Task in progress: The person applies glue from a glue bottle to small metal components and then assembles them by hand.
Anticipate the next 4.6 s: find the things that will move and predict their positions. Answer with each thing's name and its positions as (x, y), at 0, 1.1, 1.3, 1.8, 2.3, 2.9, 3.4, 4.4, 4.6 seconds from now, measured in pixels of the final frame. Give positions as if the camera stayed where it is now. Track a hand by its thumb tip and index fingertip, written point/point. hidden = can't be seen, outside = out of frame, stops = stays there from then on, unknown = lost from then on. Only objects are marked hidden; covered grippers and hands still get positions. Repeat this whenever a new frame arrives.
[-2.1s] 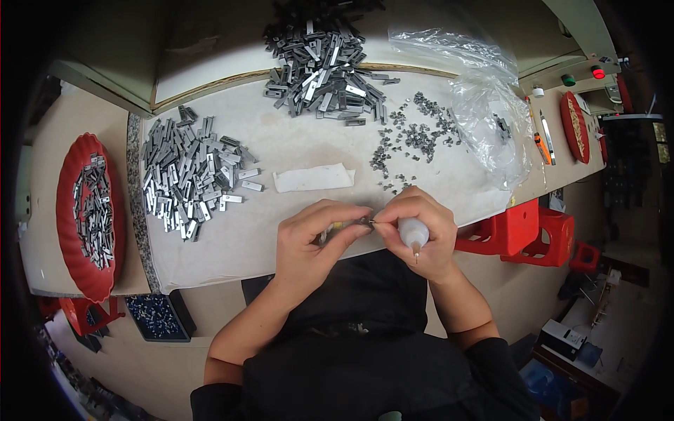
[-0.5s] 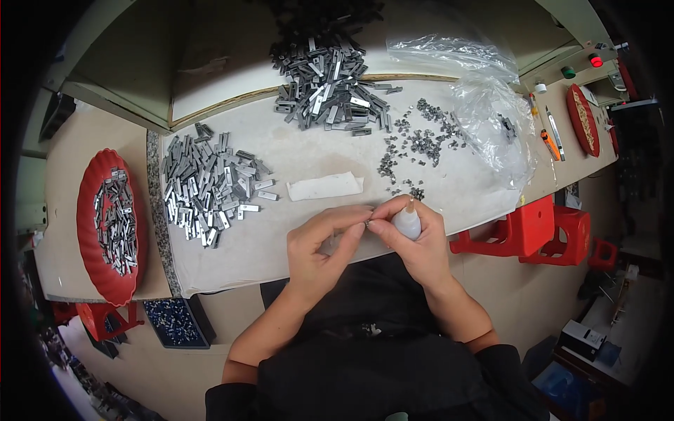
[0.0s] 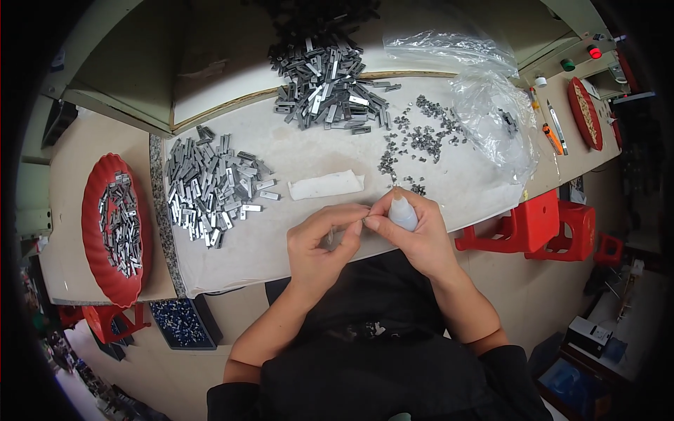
translucent glue bottle: (402, 213) (438, 212) (455, 211) (462, 217) (429, 220) (444, 225) (448, 242) (442, 247) (443, 247)
rectangular metal piece: hidden hidden hidden (412, 195) (383, 212) (364, 211) (370, 216) hidden hidden
left hand: (354, 226)/(361, 212) (273, 206)/(271, 184) (316, 164)/(323, 143) (392, 194)/(390, 191) (382, 221)/(383, 203) (363, 221)/(367, 204) (366, 224)/(369, 209) unknown
right hand: (369, 222)/(371, 219) (407, 211)/(410, 196) (426, 209)/(428, 196) (427, 214)/(429, 198) (393, 220)/(400, 209) (432, 240)/(440, 209) (423, 258)/(454, 230) (414, 261)/(449, 234) (415, 260)/(449, 234)

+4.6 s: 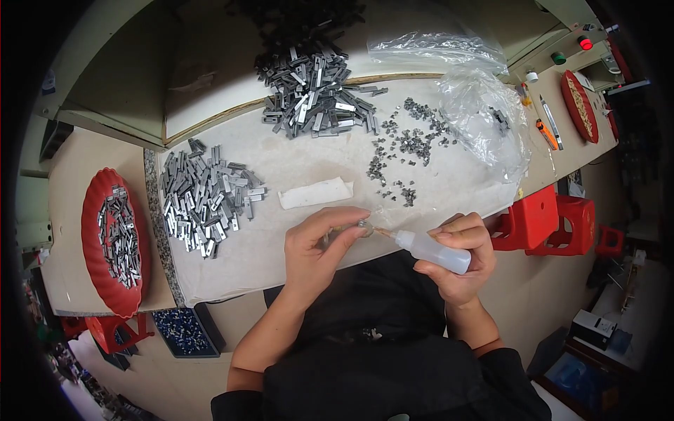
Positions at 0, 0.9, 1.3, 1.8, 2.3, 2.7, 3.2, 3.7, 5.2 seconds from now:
translucent glue bottle: (434, 252) (460, 190) (421, 198) (410, 193) (415, 222) (412, 222) (404, 221) (415, 214) (404, 218)
rectangular metal piece: hidden (357, 223) (363, 227) (368, 227) (374, 222) (375, 224) (369, 224) (364, 217) (363, 220)
right hand: (407, 266)/(440, 239) (440, 190)/(446, 177) (406, 198)/(408, 189) (399, 195)/(401, 184) (393, 226)/(391, 218) (393, 226)/(393, 217) (395, 229)/(390, 212) (378, 219)/(381, 210) (371, 221)/(375, 214)

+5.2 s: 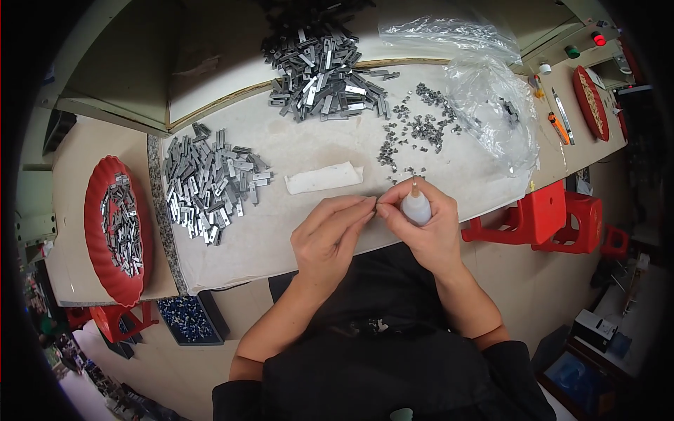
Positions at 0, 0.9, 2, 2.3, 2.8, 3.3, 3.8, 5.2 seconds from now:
translucent glue bottle: (416, 206) (482, 205) (475, 210) (475, 207) (475, 207) (477, 206) (466, 206) (443, 234)
rectangular metal piece: hidden hidden hidden hidden hidden hidden (371, 161) (368, 210)
crumpled clear plastic bag: (493, 115) (493, 115) (501, 128) (500, 116) (493, 114) stops
left hand: (363, 213)/(368, 202) (359, 170)/(356, 166) (490, 116)/(486, 109) (465, 83)/(459, 77) (390, 106)/(382, 101) (375, 107)/(374, 100) (367, 170)/(368, 163) (361, 217)/(368, 198)
right hand: (382, 208)/(387, 202) (456, 200)/(459, 195) (449, 204)/(453, 195) (449, 201)/(452, 193) (450, 200)/(454, 193) (451, 201)/(454, 194) (457, 214)/(458, 191) (419, 253)/(450, 223)

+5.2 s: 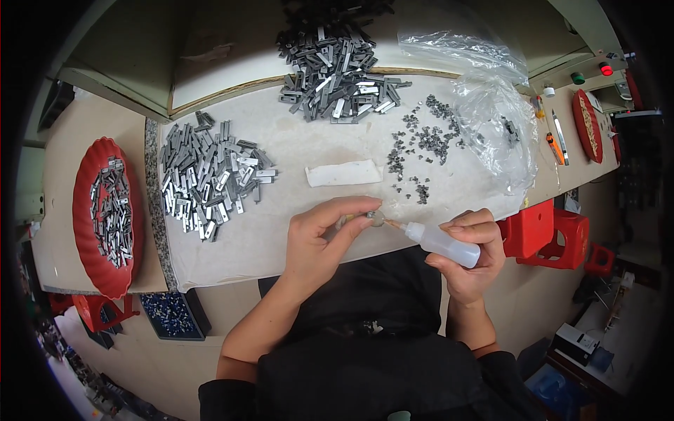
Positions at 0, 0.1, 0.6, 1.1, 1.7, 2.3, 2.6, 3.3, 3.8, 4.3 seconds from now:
translucent glue bottle: (444, 244) (445, 244) (444, 245) (458, 240) (470, 174) (431, 144) (430, 144) (422, 140) stops
right hand: (420, 261)/(452, 234) (420, 263)/(452, 233) (420, 264)/(451, 234) (435, 253)/(468, 229) (446, 171)/(454, 159) (419, 145)/(423, 137) (419, 149)/(424, 137) (415, 145)/(418, 133) (412, 144)/(416, 131) (412, 149)/(413, 135)

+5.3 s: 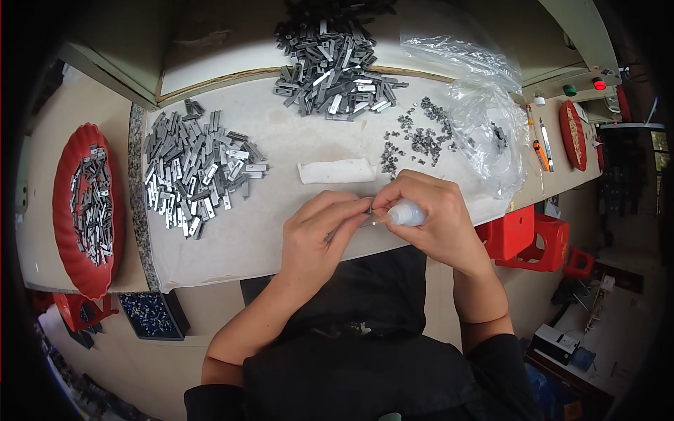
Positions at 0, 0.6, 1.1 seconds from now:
left hand: (359, 217)/(365, 200) (346, 214)/(353, 199) (347, 220)/(353, 209)
right hand: (389, 216)/(386, 203) (370, 214)/(370, 206) (364, 216)/(365, 214)

